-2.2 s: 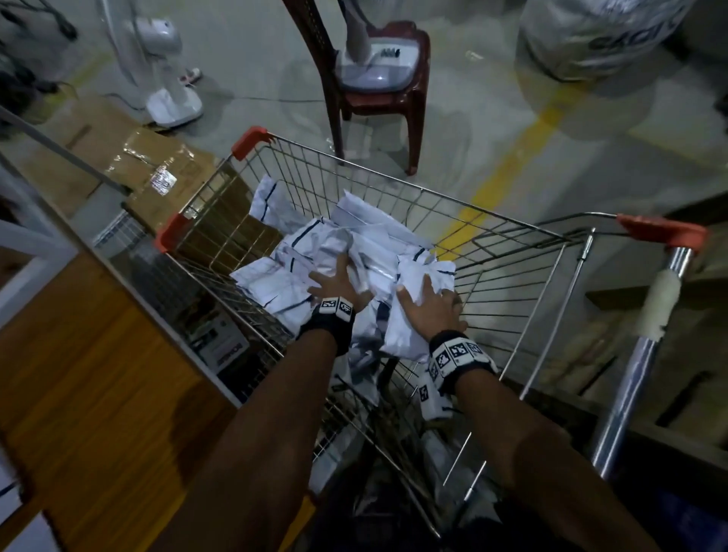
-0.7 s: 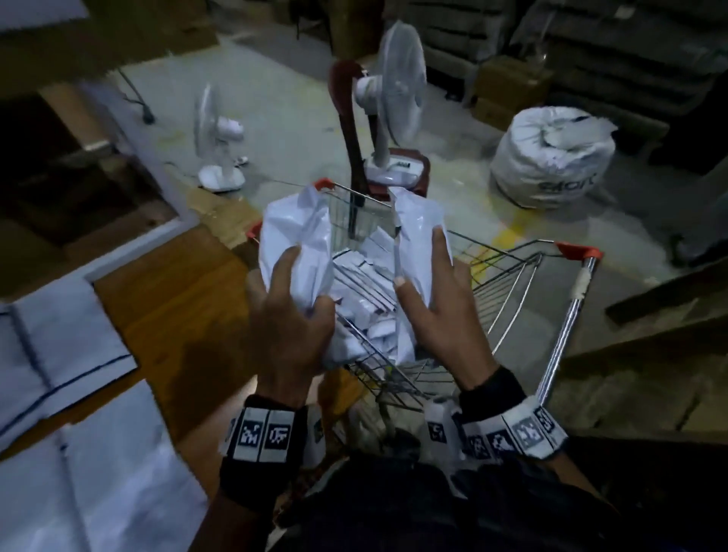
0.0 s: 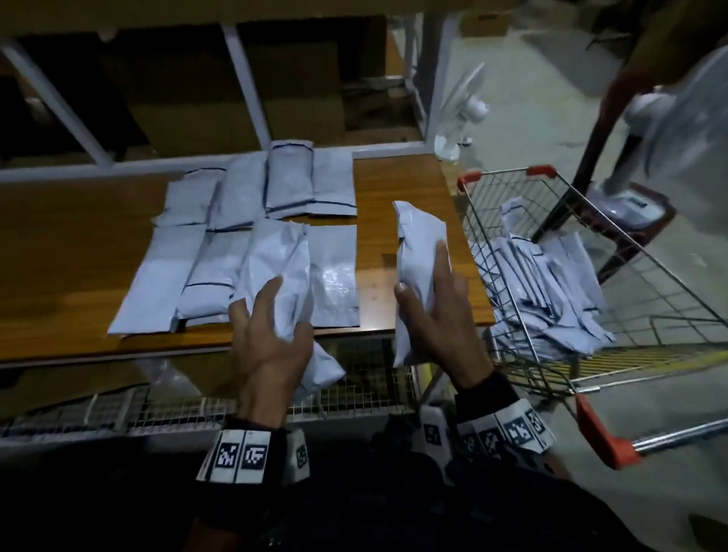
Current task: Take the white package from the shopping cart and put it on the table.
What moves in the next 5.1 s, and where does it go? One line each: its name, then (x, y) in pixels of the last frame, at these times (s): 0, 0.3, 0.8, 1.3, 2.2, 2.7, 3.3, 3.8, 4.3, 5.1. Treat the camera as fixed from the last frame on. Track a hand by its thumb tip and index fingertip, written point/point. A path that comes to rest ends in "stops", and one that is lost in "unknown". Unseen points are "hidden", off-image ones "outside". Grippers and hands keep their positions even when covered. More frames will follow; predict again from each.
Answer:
white plastic mailer package: (419, 279) (387, 273) (339, 253) (332, 267) (328, 258) stops
white plastic mailer package: (282, 298) (247, 295) (198, 281) (207, 270) (214, 172) (244, 176) (245, 173) (243, 185) (243, 185) hidden
left hand: (300, 318)/(279, 276) (261, 308)/(241, 268) (214, 298)/(199, 259) (225, 287)/(210, 249) (227, 184)/(211, 156) (254, 174)/(246, 163) (265, 170)/(251, 165) (311, 177)/(306, 181) (474, 286)/(462, 290) (567, 255)/(558, 261)
right hand: (404, 287)/(447, 240) (359, 280)/(404, 241) (310, 250)/(342, 221) (304, 256)/(329, 229) (317, 218)/(334, 202) (312, 210)/(332, 200) (310, 215)/(332, 205) (361, 225)/(379, 206) (534, 344)/(561, 325) (629, 302)/(654, 291)

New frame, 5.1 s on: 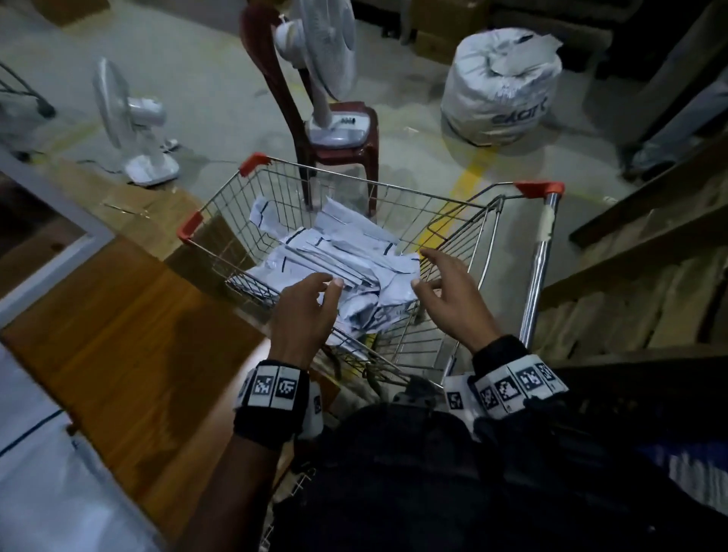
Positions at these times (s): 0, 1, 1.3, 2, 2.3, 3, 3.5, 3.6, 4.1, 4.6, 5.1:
white mailer package with black stripe: hidden hidden hidden (407, 269) (426, 222) (396, 271) (397, 269) (398, 269) (392, 269) (397, 272) (398, 272)
white plastic mailer package: hidden hidden hidden hidden hidden hidden (363, 250) (362, 248) (340, 235) (349, 255) (355, 263)
left hand: (338, 278)/(337, 282) (339, 249)/(333, 255) (345, 244)/(340, 248) (335, 247)/(332, 249) (339, 256)/(333, 252) (340, 249)/(332, 231) (349, 260)/(344, 259) (342, 251)/(341, 253) (306, 240)/(298, 245) (341, 251)/(329, 244) (364, 287)/(332, 250)
right hand: (415, 279)/(421, 250) (382, 285)/(381, 274) (392, 300)/(387, 281) (407, 264)/(416, 268) (433, 202)/(443, 215) (398, 299)/(393, 303) (396, 288)/(403, 266) (395, 283)/(403, 263) (388, 279)/(405, 261) (386, 289)/(390, 282) (384, 280)/(393, 287)

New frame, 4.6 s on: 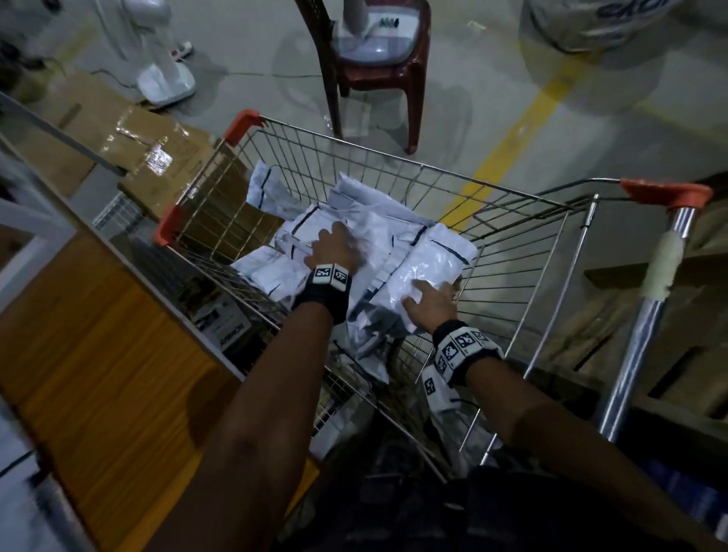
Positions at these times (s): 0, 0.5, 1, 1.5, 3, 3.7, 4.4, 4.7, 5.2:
white mailer package with black stripe: (423, 274) (424, 275) (424, 273) (428, 268) outside outside outside outside outside
white plastic mailer package: (364, 250) (372, 258) (356, 253) (346, 231) outside outside outside outside outside
left hand: (353, 247)/(341, 234) (381, 289)/(345, 237) (381, 270)/(337, 230) (377, 243)/(330, 202) outside outside outside outside outside
right hand: (406, 298)/(414, 283) (406, 285)/(416, 290) (399, 308)/(416, 273) (385, 284)/(430, 263) outside outside outside outside outside

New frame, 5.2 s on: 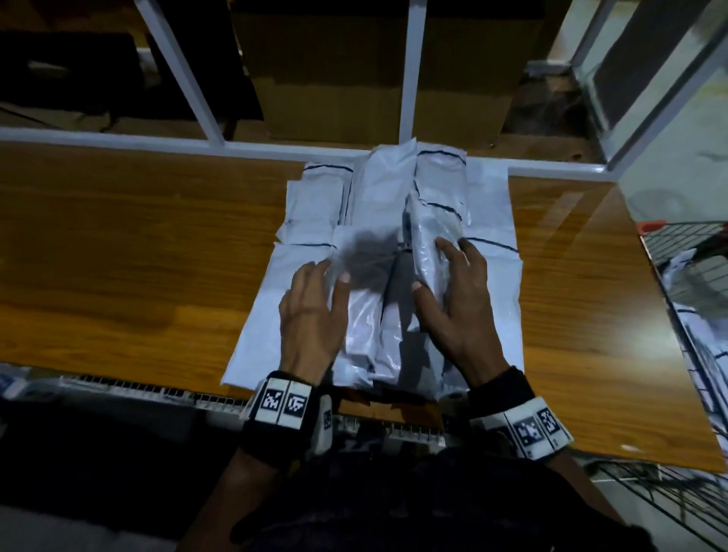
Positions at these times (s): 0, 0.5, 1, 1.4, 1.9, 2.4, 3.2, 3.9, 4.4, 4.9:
white mailer package with black stripe: (435, 259) (440, 191) (438, 183) (439, 191) (439, 191) (439, 191) (439, 191) hidden hidden hidden
left hand: (343, 278)/(329, 263) (377, 276)/(380, 263) (375, 295)/(376, 274) (372, 293)/(378, 274) (408, 315)/(419, 300) (608, 400)/(616, 391) outside outside outside outside/(709, 362)
right hand: (420, 285)/(439, 243) (414, 215)/(441, 189) (409, 202)/(428, 172) (429, 192)/(457, 174) (497, 351)/(534, 330) outside outside outside outside outside

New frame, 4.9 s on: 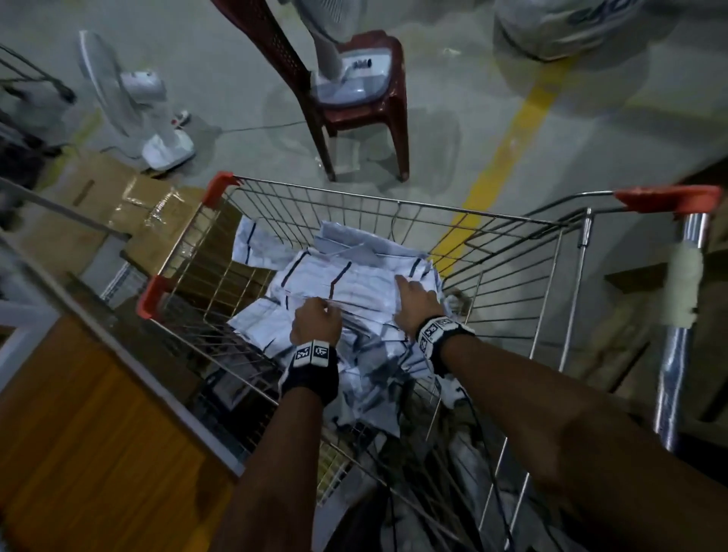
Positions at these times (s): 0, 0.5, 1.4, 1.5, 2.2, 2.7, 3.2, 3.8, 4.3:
white plastic mailer package: (373, 287) (390, 272) (407, 321) (408, 321) (411, 322) (413, 321) (417, 310) (412, 321) (312, 429)
white plastic mailer package: (318, 285) (333, 294) (333, 295) (332, 293) (342, 314) (348, 307) (337, 275) (291, 319) (190, 395)
left hand: (331, 304)/(327, 308) (315, 309)/(318, 306) (326, 302)/(326, 311) (316, 300)/(315, 306) (318, 290)/(311, 283) (370, 341)/(329, 281) (349, 291)/(319, 253) (304, 351)/(263, 296) (208, 444)/(110, 375)
right hand: (398, 313)/(400, 277) (423, 297)/(420, 301) (425, 339)/(439, 315) (426, 341)/(443, 312) (424, 339)/(443, 308) (432, 327)/(438, 301) (388, 317)/(417, 301) (388, 336)/(410, 300) (318, 487)/(334, 376)

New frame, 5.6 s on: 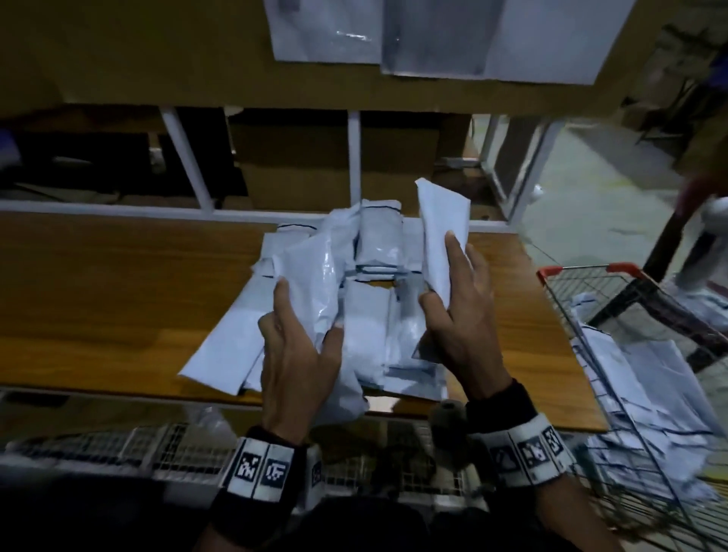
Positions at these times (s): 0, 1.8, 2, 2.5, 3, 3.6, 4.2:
white plastic mailer package: (444, 256) (419, 237) (413, 241) stops
white plastic mailer package: (313, 307) (341, 253) (324, 249) (282, 214) (291, 245) stops
left hand: (337, 323)/(281, 280) (351, 262)/(329, 233) (336, 262)/(315, 232) (301, 224)/(277, 202) (313, 231)/(312, 224) (311, 240)/(315, 236) (374, 311)/(384, 295)
right hand: (430, 291)/(451, 234) (400, 239)/(412, 229) (397, 229)/(412, 225) (351, 246)/(363, 230) (345, 259)/(355, 236) (338, 278)/(350, 253) (432, 349)/(455, 323)

